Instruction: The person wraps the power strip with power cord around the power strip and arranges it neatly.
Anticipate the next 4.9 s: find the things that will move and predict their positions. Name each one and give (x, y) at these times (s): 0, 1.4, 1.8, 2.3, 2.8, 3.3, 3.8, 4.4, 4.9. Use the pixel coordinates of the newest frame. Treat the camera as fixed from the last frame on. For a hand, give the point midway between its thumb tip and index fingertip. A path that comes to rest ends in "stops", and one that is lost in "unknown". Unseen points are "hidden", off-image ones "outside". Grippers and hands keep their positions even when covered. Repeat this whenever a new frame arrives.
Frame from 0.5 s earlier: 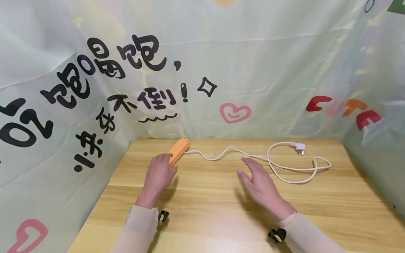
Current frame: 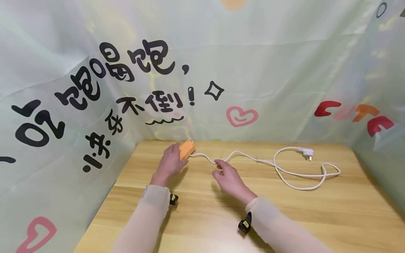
orange power strip with white cord: (182, 153) (185, 150) (189, 151) (193, 151) (204, 154) (215, 160) (219, 168) (218, 169) (216, 170)
left hand: (186, 152) (187, 152) (191, 151) (196, 152) (207, 155) (221, 162) (228, 167) (227, 167) (224, 166)
right hand: (217, 166) (212, 171) (214, 168) (215, 163) (217, 158) (224, 160) (227, 170) (249, 162) (258, 161)

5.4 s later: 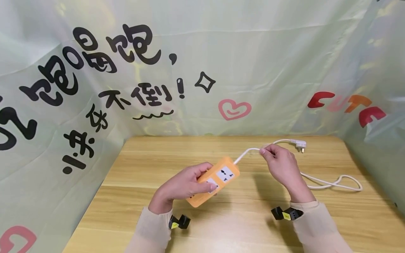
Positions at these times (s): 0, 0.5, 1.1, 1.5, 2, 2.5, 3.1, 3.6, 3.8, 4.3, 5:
orange power strip with white cord: (213, 182) (209, 185) (210, 187) (226, 211) (210, 176) (206, 170) (206, 185) (210, 206) (212, 210) (209, 181) (198, 159)
left hand: (220, 183) (216, 187) (218, 188) (232, 215) (218, 176) (212, 169) (210, 188) (214, 211) (215, 213) (212, 186) (202, 160)
right hand: (265, 152) (268, 156) (258, 166) (237, 173) (222, 189) (230, 185) (234, 191) (242, 192) (236, 190) (225, 173) (220, 178)

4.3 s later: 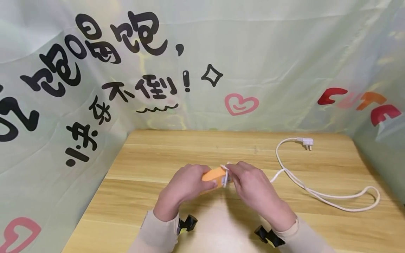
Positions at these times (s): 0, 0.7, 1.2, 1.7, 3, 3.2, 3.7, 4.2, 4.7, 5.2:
orange power strip with white cord: (215, 178) (204, 156) (201, 161) (207, 167) (221, 194) (222, 191) (216, 167) (210, 154) (204, 152) (203, 149)
left hand: (217, 184) (208, 156) (207, 158) (211, 167) (220, 201) (219, 198) (215, 178) (212, 164) (205, 159) (206, 155)
right hand: (231, 171) (227, 175) (230, 172) (242, 173) (244, 168) (241, 168) (235, 168) (235, 171) (231, 173) (240, 176)

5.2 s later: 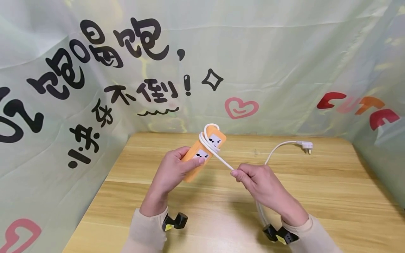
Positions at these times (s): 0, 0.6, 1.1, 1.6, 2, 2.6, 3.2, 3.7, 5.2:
orange power strip with white cord: (203, 153) (198, 151) (198, 156) (209, 172) (214, 191) (223, 195) (217, 165) (208, 153) (206, 153)
left hand: (206, 158) (200, 155) (202, 159) (210, 178) (215, 197) (218, 202) (216, 176) (209, 161) (208, 158)
right hand: (239, 179) (241, 178) (242, 174) (245, 173) (246, 176) (239, 176) (234, 173) (235, 179) (239, 172)

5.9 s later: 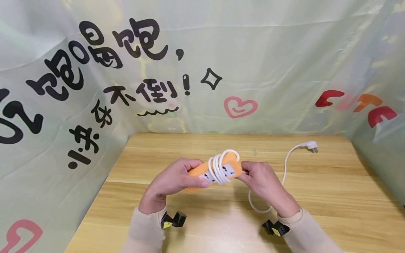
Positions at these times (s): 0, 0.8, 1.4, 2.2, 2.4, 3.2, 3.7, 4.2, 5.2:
orange power strip with white cord: (213, 173) (218, 205) (224, 204) (217, 178) (216, 172) (211, 160) (210, 162) (208, 161) (210, 172)
left hand: (213, 181) (214, 211) (215, 211) (211, 188) (210, 183) (212, 172) (212, 171) (210, 171) (207, 181)
right hand: (240, 177) (239, 190) (239, 184) (229, 180) (228, 182) (229, 186) (233, 182) (233, 184) (243, 180)

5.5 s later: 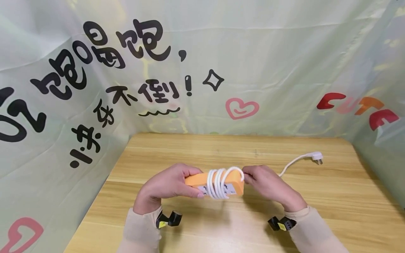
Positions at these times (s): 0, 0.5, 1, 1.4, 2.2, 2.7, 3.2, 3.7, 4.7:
orange power strip with white cord: (215, 183) (224, 198) (228, 200) (232, 205) (221, 184) (217, 168) stops
left hand: (208, 193) (213, 205) (217, 206) (221, 209) (214, 193) (212, 179) (215, 176) (216, 173) (215, 176)
right hand: (246, 180) (248, 176) (239, 174) (238, 173) (234, 178) (232, 180) (233, 186) (229, 191) (238, 185)

